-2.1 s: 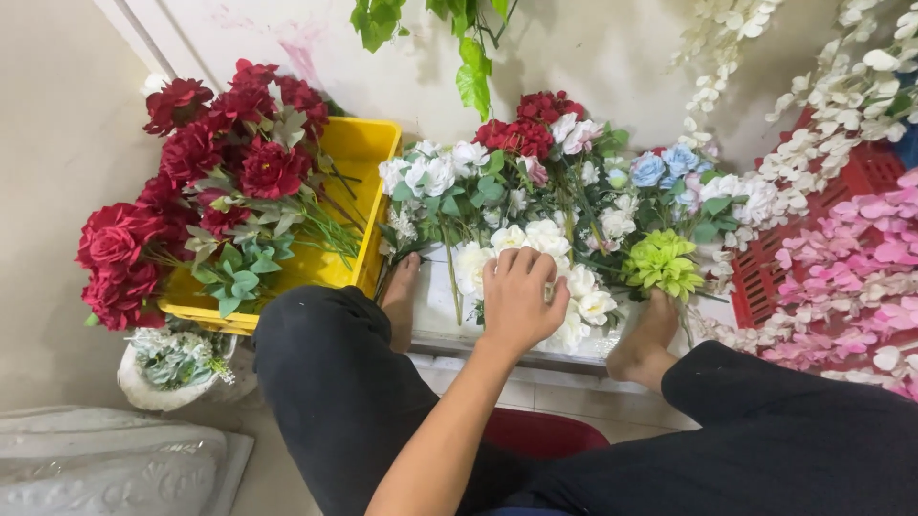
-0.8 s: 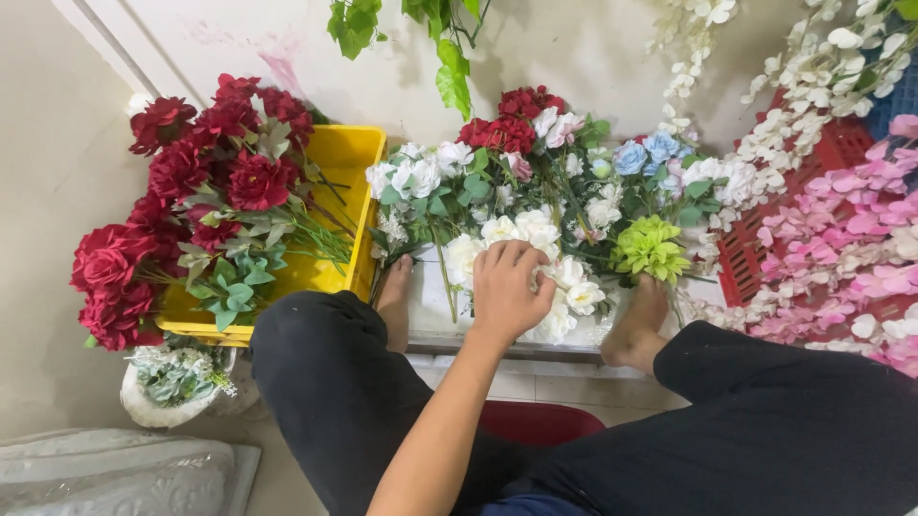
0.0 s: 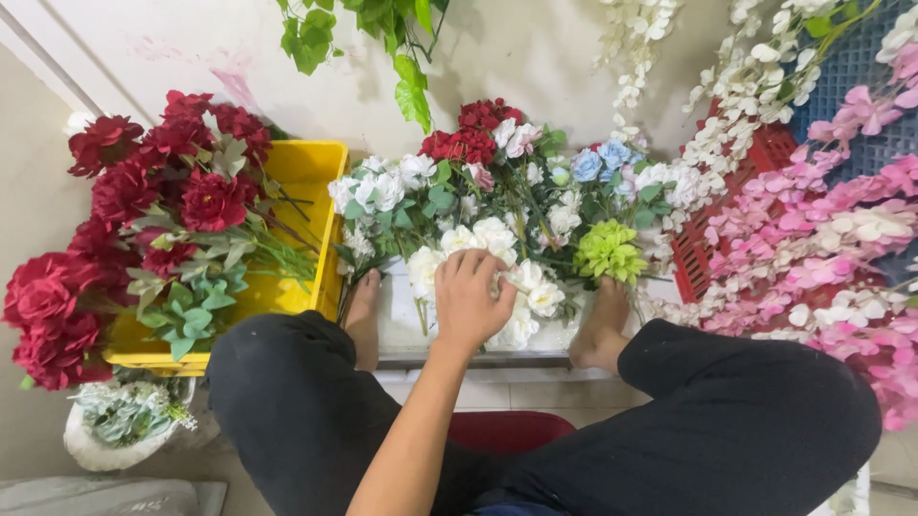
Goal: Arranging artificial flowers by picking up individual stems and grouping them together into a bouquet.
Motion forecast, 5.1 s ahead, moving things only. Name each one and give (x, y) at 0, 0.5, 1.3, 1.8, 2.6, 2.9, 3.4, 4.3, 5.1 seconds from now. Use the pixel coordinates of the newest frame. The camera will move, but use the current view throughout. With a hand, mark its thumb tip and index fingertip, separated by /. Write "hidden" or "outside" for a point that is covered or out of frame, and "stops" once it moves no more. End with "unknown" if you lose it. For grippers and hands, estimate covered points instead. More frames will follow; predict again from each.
cream-white flower bouquet with green leaves: (499, 278) (499, 278) (512, 280) (506, 254) (493, 243) (475, 244) (432, 231) (445, 246) (460, 238)
left hand: (501, 281)/(504, 271) (500, 272)/(497, 263) (519, 272)/(518, 273) (491, 231)/(490, 218) (539, 271)/(483, 256) (510, 247)/(475, 236) (450, 215)/(456, 234) (456, 233)/(470, 243) (468, 230)/(468, 241)
right hand: (578, 338)/(605, 290) (570, 453)/(591, 444) (493, 322)/(497, 311) (484, 302)/(505, 283) (480, 318)/(503, 310) (477, 322)/(508, 290) (524, 314)/(517, 338) (523, 342)/(534, 356) (520, 342)/(518, 360)

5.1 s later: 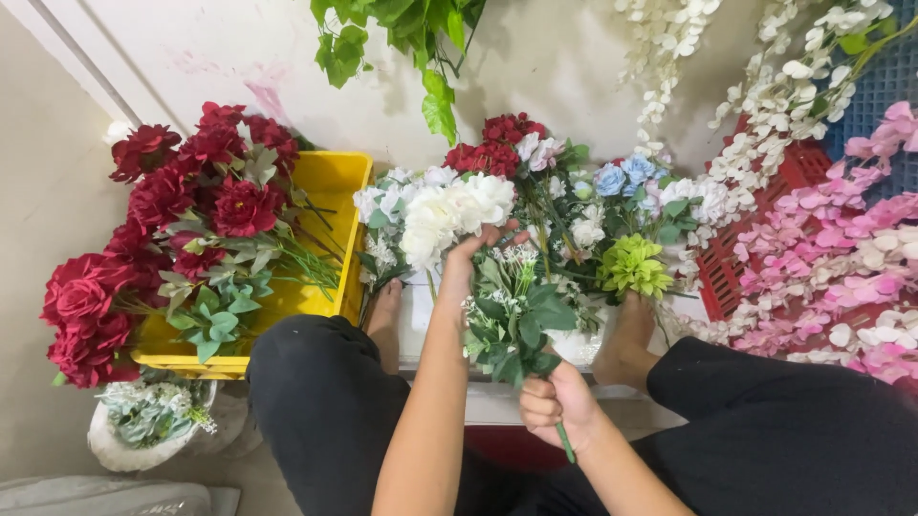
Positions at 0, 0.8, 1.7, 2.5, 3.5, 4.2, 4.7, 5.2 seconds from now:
cream-white flower bouquet with green leaves: (476, 241) (473, 236) (466, 238) (480, 234) (493, 236) (490, 237) (492, 254) (496, 243)
left hand: (485, 233)/(485, 244) (484, 223)/(486, 241) (473, 217)/(478, 241) (494, 222)/(511, 246) (504, 225)/(522, 243) (473, 218)/(478, 257) (501, 228)/(510, 241) (492, 228)/(495, 256)
right hand: (534, 346)/(533, 364) (528, 359)/(517, 355) (538, 338)/(519, 374) (536, 354)/(510, 349) (537, 317)/(535, 340) (543, 315)/(517, 339) (524, 328)/(537, 361) (560, 306)/(528, 342)

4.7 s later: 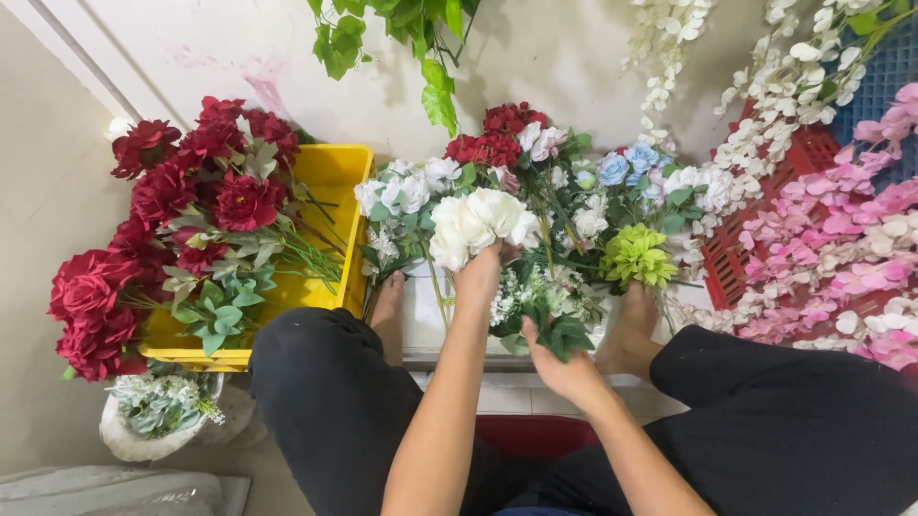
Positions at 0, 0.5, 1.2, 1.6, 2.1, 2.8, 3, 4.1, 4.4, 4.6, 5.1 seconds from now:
cream-white flower bouquet with green leaves: (493, 247) (497, 235) (496, 229) (493, 239) (501, 240) (481, 237) (493, 240) (488, 236) (491, 234) (492, 234) (541, 252)
left hand: (502, 220)/(511, 233) (492, 220)/(497, 248) (496, 224)/(513, 221) (502, 234)/(520, 245) (508, 235)/(531, 249) (492, 234)/(514, 261) (491, 222)/(509, 241) (493, 231)/(510, 248) (499, 224)/(496, 226) (498, 230)/(503, 234) (502, 262)/(496, 255)
right hand: (527, 321)/(541, 353) (563, 298)/(531, 334) (544, 320)/(550, 346) (526, 313)/(524, 338) (542, 310)/(532, 320) (520, 344)/(525, 349) (519, 317)/(523, 335) (524, 328)/(517, 328) (529, 325)/(522, 320) (531, 322)/(534, 301) (546, 266)/(588, 217)

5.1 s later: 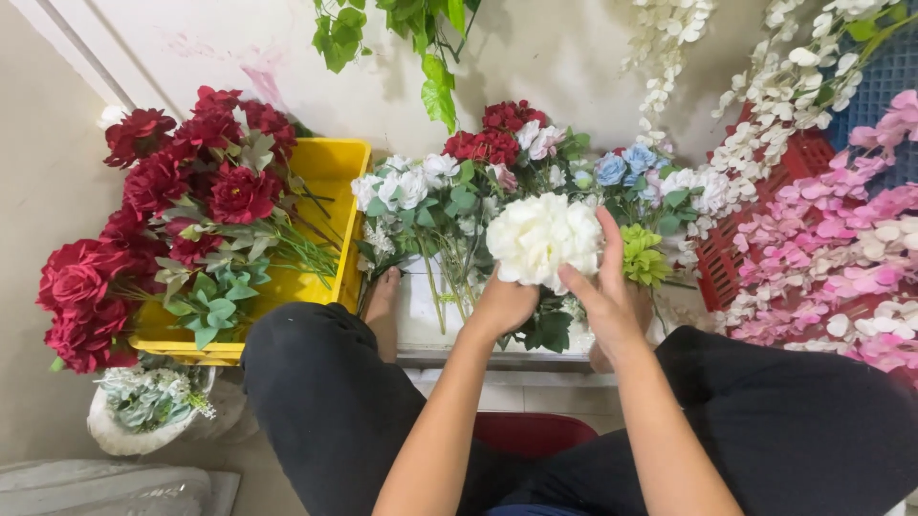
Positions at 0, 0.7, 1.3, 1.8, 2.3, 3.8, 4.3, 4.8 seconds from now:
cream-white flower bouquet with green leaves: (544, 249) (551, 280) (541, 271) (535, 272) (466, 244) (325, 168) (338, 146) (316, 129)
left hand: (505, 259)/(498, 253) (572, 278)/(551, 248) (560, 267)/(538, 237) (535, 269)/(532, 252) (453, 239)/(453, 217) (285, 140)/(272, 124) (301, 114)/(298, 111) (304, 122)/(285, 112)
right hand: (550, 263)/(592, 216) (582, 274)/(576, 251) (573, 267)/(558, 251) (553, 269)/(543, 250) (471, 240)/(458, 222) (309, 153)/(283, 121) (328, 133)/(307, 102) (333, 144)/(325, 117)

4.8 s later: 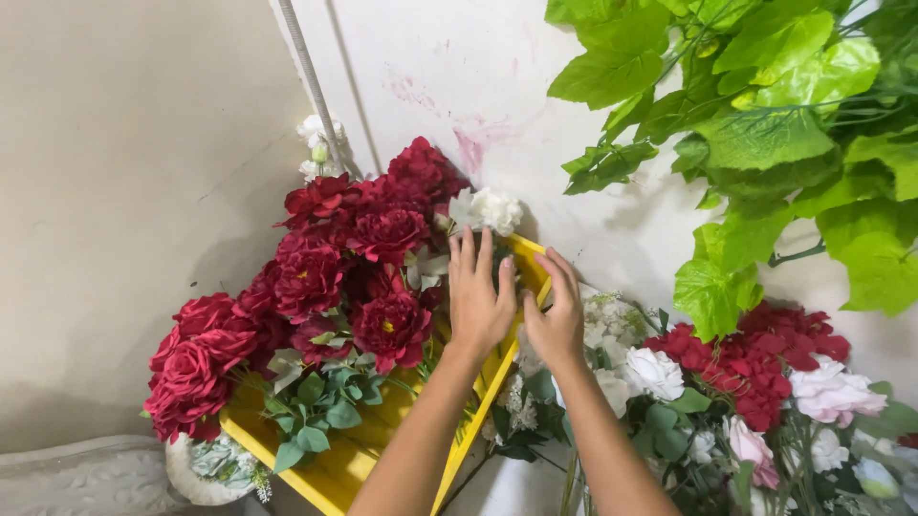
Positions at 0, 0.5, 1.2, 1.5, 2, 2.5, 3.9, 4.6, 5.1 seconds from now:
left hand: (509, 265)/(489, 232) (570, 427)/(558, 383) outside outside outside outside outside/(613, 490) outside outside
right hand: (528, 294)/(536, 257) (569, 412)/(588, 386) outside outside outside outside outside outside outside

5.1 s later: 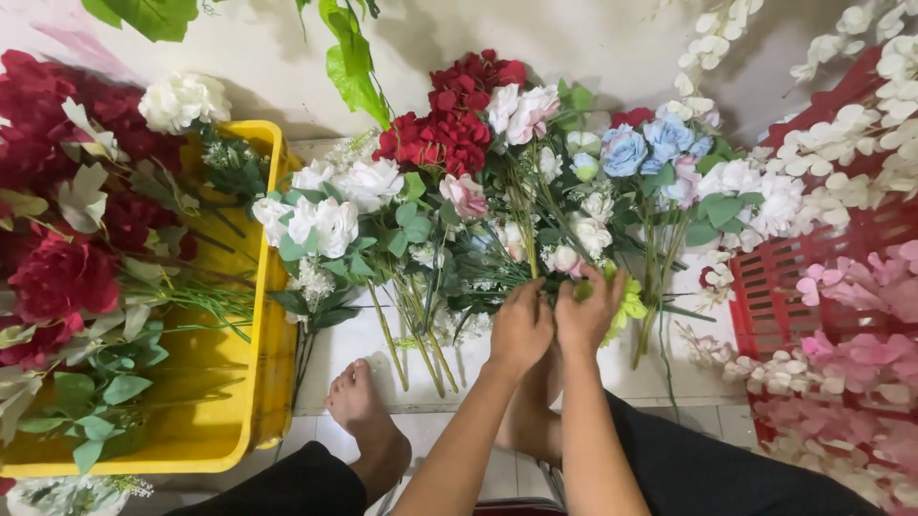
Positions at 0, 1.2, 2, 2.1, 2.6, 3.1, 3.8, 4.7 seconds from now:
white rose bunch with small sprigs: (509, 280) (509, 280) (509, 280) (509, 280) (533, 277) (489, 326) (450, 430) (474, 440)
left hand: (542, 302)/(546, 282) (550, 269)/(556, 258) (512, 290)/(510, 258) (500, 292)/(501, 265) (472, 292)/(476, 260) (503, 323)/(490, 309) (482, 419)/(476, 373) (556, 454)/(532, 406)
right hand: (563, 283)/(585, 263) (528, 284)/(527, 286) (581, 285)/(582, 271) (582, 280)/(584, 271) (606, 276)/(608, 264) (530, 319)/(543, 306) (593, 367)/(583, 400) (528, 387)/(510, 415)

